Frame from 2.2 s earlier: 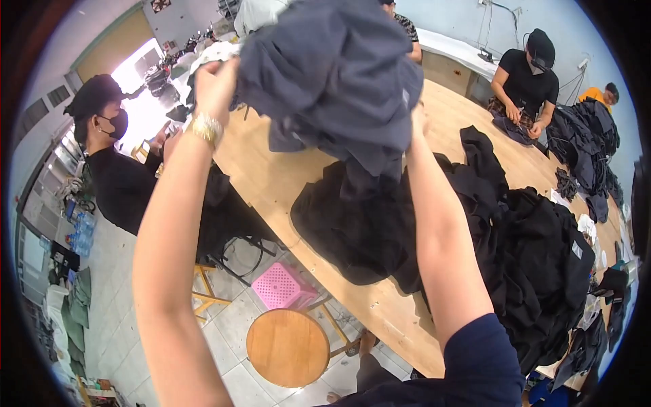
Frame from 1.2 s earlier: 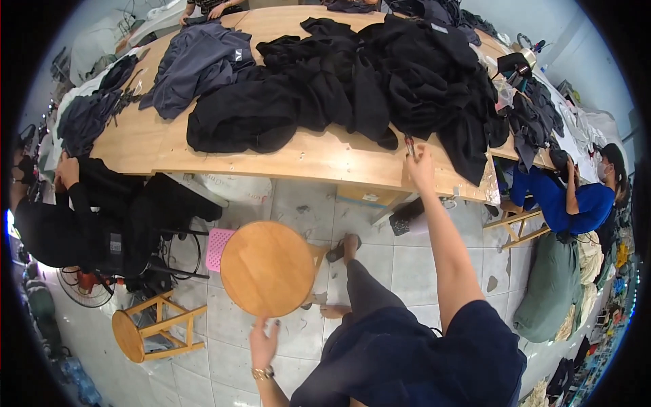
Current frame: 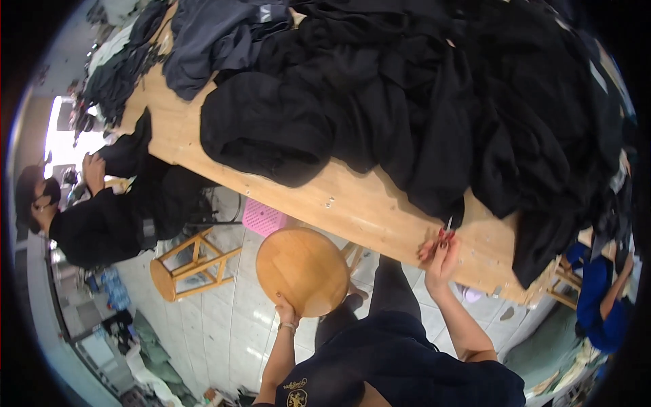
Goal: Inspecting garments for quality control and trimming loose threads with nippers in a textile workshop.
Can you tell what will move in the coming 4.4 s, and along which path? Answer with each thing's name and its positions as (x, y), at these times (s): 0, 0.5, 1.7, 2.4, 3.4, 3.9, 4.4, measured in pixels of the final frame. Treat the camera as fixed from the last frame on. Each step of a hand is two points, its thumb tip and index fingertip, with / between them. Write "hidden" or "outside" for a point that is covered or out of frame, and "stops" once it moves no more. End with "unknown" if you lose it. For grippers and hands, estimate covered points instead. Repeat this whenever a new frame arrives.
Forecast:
round wooden stool: (303, 272) (304, 260) (311, 229) stops
red thread nippers: (446, 235) (419, 233) (443, 190) (434, 219) (443, 211) stops
left hand: (276, 292)/(287, 296) (342, 253)/(306, 256) (222, 149)/(224, 146) (249, 164)/(235, 144) (261, 149)/(243, 130) (263, 145)/(247, 126) (254, 147)/(239, 131)
right hand: (442, 243)/(439, 235) (418, 241)/(413, 235) (447, 200)/(449, 193) (442, 212)/(450, 208) (450, 211)/(451, 208) (449, 203)/(452, 201) (445, 207)/(446, 203)

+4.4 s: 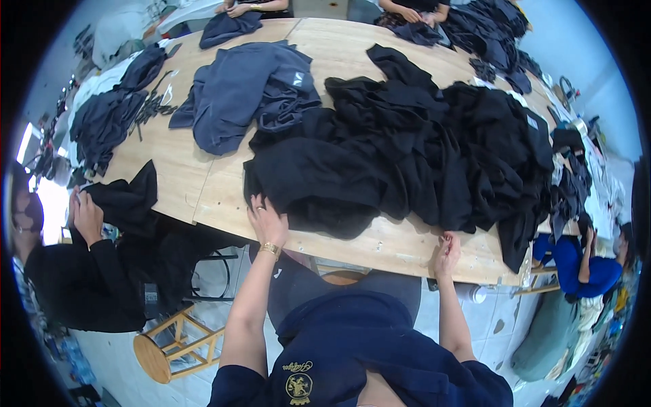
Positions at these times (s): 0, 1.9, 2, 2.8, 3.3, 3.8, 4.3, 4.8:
red thread nippers: (445, 240) (411, 231) (413, 230) (395, 244) (361, 262) (366, 230) stops
black garment: (313, 181) (329, 188) (328, 188) (318, 192) (314, 192) stops
left hand: (281, 214)/(266, 198) (332, 225)/(344, 228) (333, 226)/(344, 228) (338, 227)/(349, 227) (330, 227)/(337, 224) (324, 222)/(337, 219) (328, 226)/(341, 225) (332, 233)/(344, 233)
right hand: (446, 239)/(446, 236) (395, 226)/(398, 237) (395, 227)/(397, 237) (370, 260)/(376, 263) (345, 265)/(354, 263) (358, 237)/(371, 233) (354, 241)/(369, 233) (351, 237)/(360, 234)

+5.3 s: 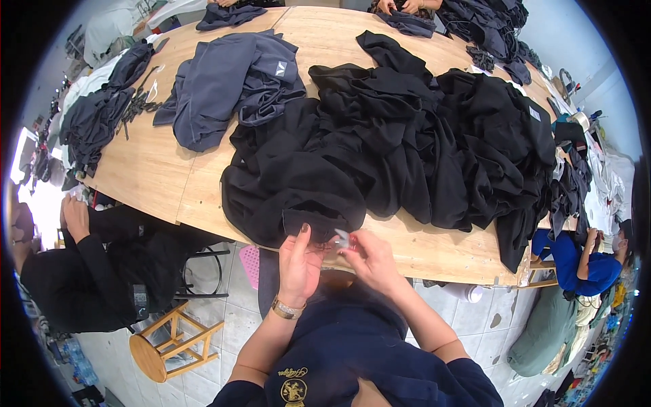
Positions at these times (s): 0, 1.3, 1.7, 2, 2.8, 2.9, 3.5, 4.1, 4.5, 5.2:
red thread nippers: (347, 241) (346, 232) (347, 234) (346, 235) (363, 222) (363, 227) (353, 239) (339, 241) (349, 239) (335, 239)
left hand: (303, 227)/(320, 227) (307, 229)/(324, 229) (309, 231)/(324, 230) (309, 231)/(325, 232) (321, 240)/(324, 231) (322, 241)/(324, 232) (325, 247)/(322, 235) (329, 255)/(324, 238) (322, 254)/(318, 233) (305, 250)/(305, 231)
right hand: (338, 256)/(350, 246) (341, 241)/(358, 231) (342, 243)/(359, 233) (342, 244)/(358, 233) (339, 237)/(342, 240) (340, 240)/(342, 244) (351, 251)/(357, 242) (340, 252)/(353, 245) (343, 251)/(355, 243) (331, 249)/(345, 239)

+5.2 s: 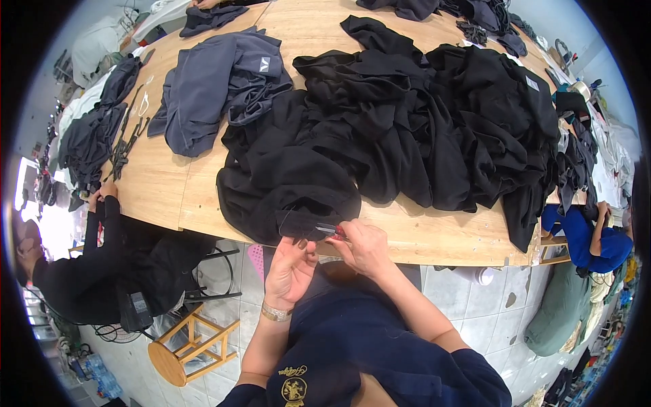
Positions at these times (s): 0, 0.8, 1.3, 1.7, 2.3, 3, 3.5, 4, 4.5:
red thread nippers: (333, 231) (343, 217) (363, 206) (343, 226) (339, 230) (333, 233) (330, 266) (344, 231) (349, 226)
left hand: (301, 245)/(300, 226) (317, 245)/(313, 225) (310, 235)/(315, 234) (309, 234)/(316, 236) (305, 232)/(315, 235) (316, 239)/(323, 238) (322, 237)/(319, 228) (317, 240)/(315, 228) (313, 239)/(316, 230)
right hand: (329, 241)/(342, 231) (330, 230)/(336, 220) (344, 221)/(344, 222) (331, 238)/(334, 236) (334, 240)/(350, 234) (337, 235)/(330, 220) (338, 262)/(329, 249) (341, 240)/(352, 233) (340, 234)/(354, 230)

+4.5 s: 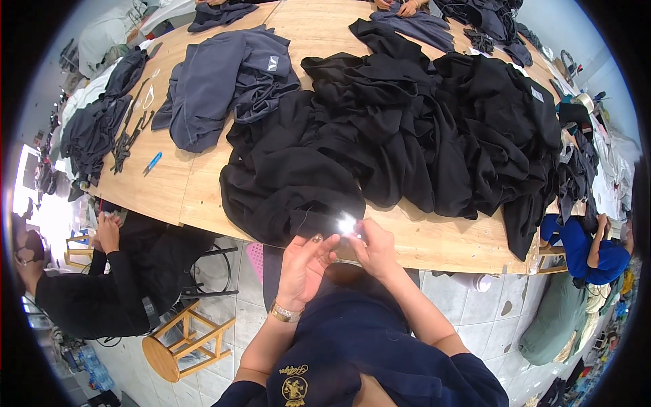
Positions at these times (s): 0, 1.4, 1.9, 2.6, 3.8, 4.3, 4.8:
red thread nippers: (352, 228) (358, 237) (342, 243) (335, 255) (339, 235) (339, 238) (356, 221)
left hand: (316, 240)/(319, 231) (307, 230)/(316, 230) (310, 233)/(318, 230) (311, 234)/(316, 231) (321, 247)/(318, 230) stops
right hand: (342, 236)/(356, 233) (342, 240)/(345, 243) (333, 249)/(335, 242) (329, 264)/(328, 250) (337, 244)/(349, 234) (337, 247)/(349, 238) (342, 230)/(351, 231)

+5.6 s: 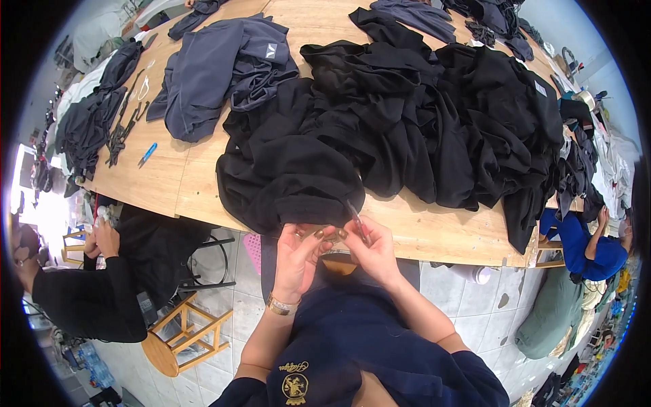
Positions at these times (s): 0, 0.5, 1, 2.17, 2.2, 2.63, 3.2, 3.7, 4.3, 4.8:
red thread nippers: (358, 221) (331, 242) (344, 234) (334, 235) (334, 234) (349, 228) (341, 229) (354, 217) (348, 221) (346, 224)
left hand: (319, 234)/(313, 214) (316, 234)/(311, 219) (310, 237)/(304, 220) (319, 236)/(317, 226) (319, 237)/(317, 226) (311, 228)/(311, 215) (312, 229)/(311, 219) (315, 229)/(314, 218) (308, 226)/(307, 216) (309, 227)/(308, 218)
right hand: (342, 231)/(344, 233) (333, 245)/(333, 234) (337, 244)/(348, 236) (337, 235)/(338, 223) (337, 235)/(338, 224) (345, 234)/(352, 228) (335, 239)/(346, 231) (338, 224)/(346, 223) (342, 225)/(350, 227) (327, 236)/(343, 225)

